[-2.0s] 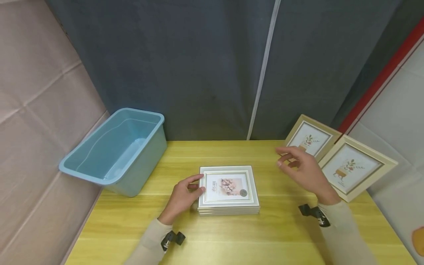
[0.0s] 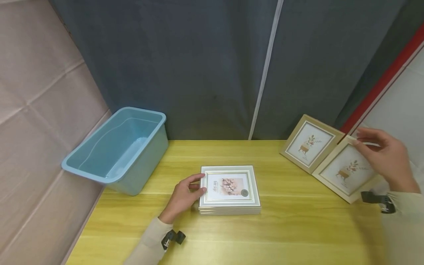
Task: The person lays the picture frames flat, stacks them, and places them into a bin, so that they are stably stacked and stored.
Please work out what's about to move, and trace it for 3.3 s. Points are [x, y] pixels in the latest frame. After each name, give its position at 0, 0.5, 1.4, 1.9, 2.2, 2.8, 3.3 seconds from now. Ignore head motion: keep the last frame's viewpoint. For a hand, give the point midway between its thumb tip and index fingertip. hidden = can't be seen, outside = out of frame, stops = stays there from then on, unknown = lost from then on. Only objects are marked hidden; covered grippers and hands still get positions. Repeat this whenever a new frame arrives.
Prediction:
cream picture frame with deer print: [352, 169] [352, 169] [352, 171] [351, 179] [346, 179] [329, 172] [315, 170]
right hand: [359, 135] [363, 140] [364, 153] [361, 159] [360, 159] [346, 154] [333, 153]

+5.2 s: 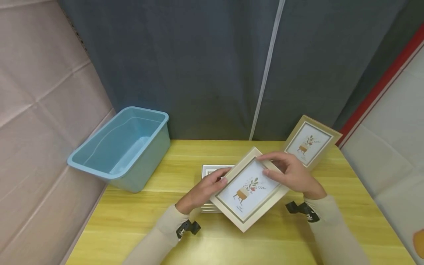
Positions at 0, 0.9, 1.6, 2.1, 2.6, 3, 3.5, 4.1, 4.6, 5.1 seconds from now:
cream picture frame with deer print: [250, 189] [245, 181] [239, 173] [234, 174] [230, 178] [229, 180] stops
left hand: [232, 175] [224, 176] [216, 178] [207, 172] [203, 171] [203, 172] [204, 173] stops
right hand: [262, 168] [260, 162] [259, 157] [256, 160] [254, 168] [251, 172] [251, 175] [251, 175] [254, 174] [262, 164]

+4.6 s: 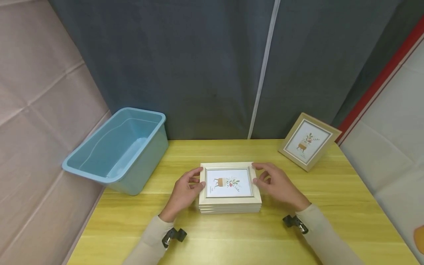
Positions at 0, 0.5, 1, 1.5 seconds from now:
right hand: [253, 174] [262, 164] [276, 150] [289, 136]

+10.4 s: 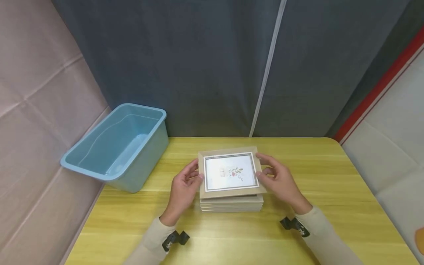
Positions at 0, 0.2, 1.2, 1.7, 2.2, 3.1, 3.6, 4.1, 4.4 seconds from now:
left hand: [200, 168] [200, 168] [202, 171] [202, 172] [203, 172] [201, 173] [180, 166] [151, 162] [130, 162]
right hand: [257, 165] [257, 167] [256, 173] [255, 174] [256, 173] [255, 174] stops

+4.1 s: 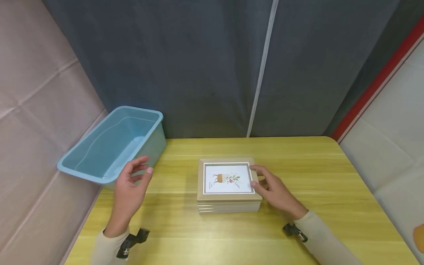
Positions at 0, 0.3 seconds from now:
left hand: [147, 163] [126, 164]

